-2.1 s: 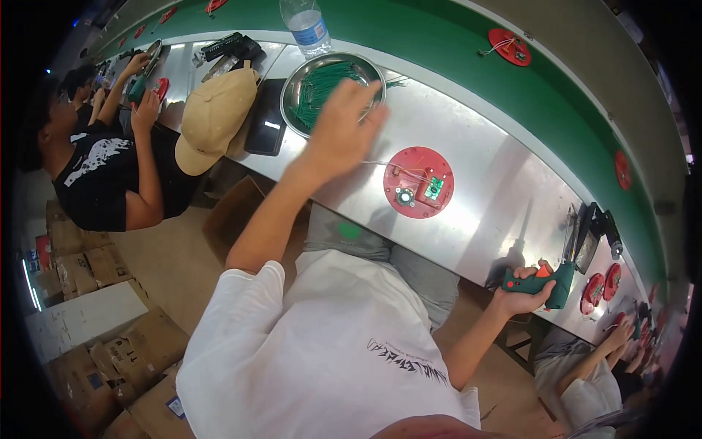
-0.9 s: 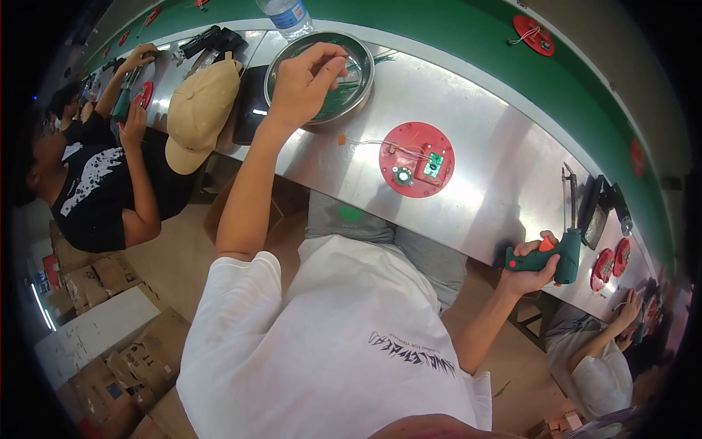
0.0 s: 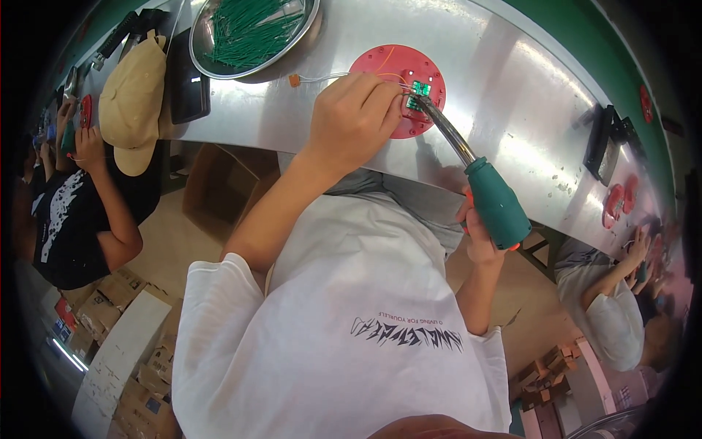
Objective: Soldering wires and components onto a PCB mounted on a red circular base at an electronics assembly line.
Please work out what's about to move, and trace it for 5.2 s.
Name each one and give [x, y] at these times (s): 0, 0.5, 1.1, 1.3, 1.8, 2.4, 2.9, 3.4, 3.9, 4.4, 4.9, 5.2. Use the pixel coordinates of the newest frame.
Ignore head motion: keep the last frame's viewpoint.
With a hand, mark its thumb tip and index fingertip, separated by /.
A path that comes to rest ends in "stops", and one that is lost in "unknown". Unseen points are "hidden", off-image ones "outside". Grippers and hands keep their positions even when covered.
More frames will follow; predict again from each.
green soldering gun: [493, 198] [503, 194] [510, 202] [508, 202] [492, 201] [498, 199] [551, 194] [570, 185] [488, 204] [513, 210] [554, 197] [571, 181]
left hand: [396, 98]/[394, 94] [397, 98]/[393, 96] [394, 98]/[392, 95] [394, 98]/[393, 94] [392, 104]/[397, 96] [394, 106]/[400, 97] [393, 103]/[402, 96] [378, 88]/[390, 76] [386, 102]/[394, 93] [392, 105]/[399, 95] [390, 104]/[396, 97] [388, 103]/[393, 93]
right hand: [463, 208]/[472, 189] [480, 211]/[478, 179] [484, 217]/[485, 183] [482, 215]/[484, 182] [463, 211]/[469, 189] [473, 213]/[475, 185] [528, 204]/[521, 172] [558, 191]/[538, 166] [463, 214]/[473, 190] [483, 219]/[484, 187] [532, 203]/[531, 172] [557, 184]/[544, 160]

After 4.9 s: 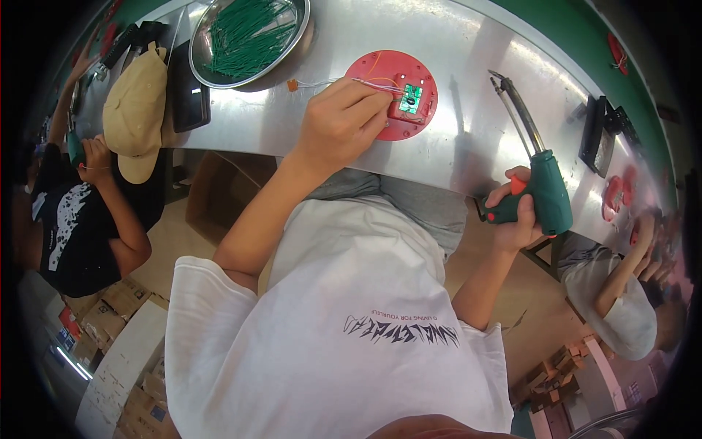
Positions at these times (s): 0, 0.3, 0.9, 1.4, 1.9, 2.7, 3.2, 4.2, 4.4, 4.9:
green soldering gun: [550, 189] [567, 173] [571, 187] [568, 183] [573, 179] [566, 173] [562, 168] [494, 177] stops
red round base with circuit board: [392, 95] [397, 90] [599, 35] stops
red round base with circuit board: hidden hidden outside outside [393, 85] stops
short green wire: hidden hidden hidden hidden hidden hidden [277, 12] [398, 84] stops
left hand: [381, 106]/[387, 99] [379, 105]/[383, 95] outside outside [309, 28]/[307, 24] [256, 5]/[259, 1] [270, 11]/[269, 8] [390, 94]/[388, 88] stops
right hand: [527, 196]/[525, 166] [553, 177]/[538, 154] [564, 187]/[548, 164] [560, 182]/[543, 162] [564, 179]/[546, 158] [557, 176]/[541, 155] [550, 172]/[541, 149] [474, 191]/[476, 162] stops

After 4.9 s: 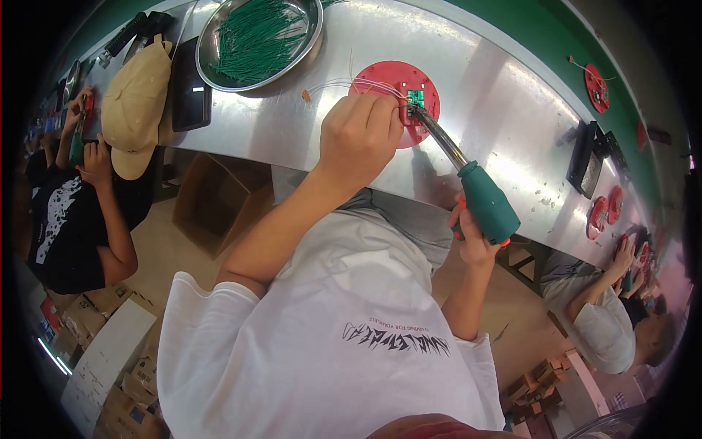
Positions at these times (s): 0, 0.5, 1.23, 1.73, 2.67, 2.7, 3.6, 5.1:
green soldering gun: [485, 198] [499, 203] [485, 205] [506, 201] [554, 201] [553, 198] stops
left hand: [393, 112]/[393, 107] [392, 113]/[393, 108] [393, 117]/[402, 106] [391, 119]/[400, 106] outside outside [403, 93]/[396, 86] [275, 27]/[275, 24]
right hand: [462, 212]/[467, 184] [473, 216]/[479, 184] [462, 217]/[469, 186] [483, 214]/[486, 180] [545, 201]/[528, 178] [545, 200]/[527, 177] stops

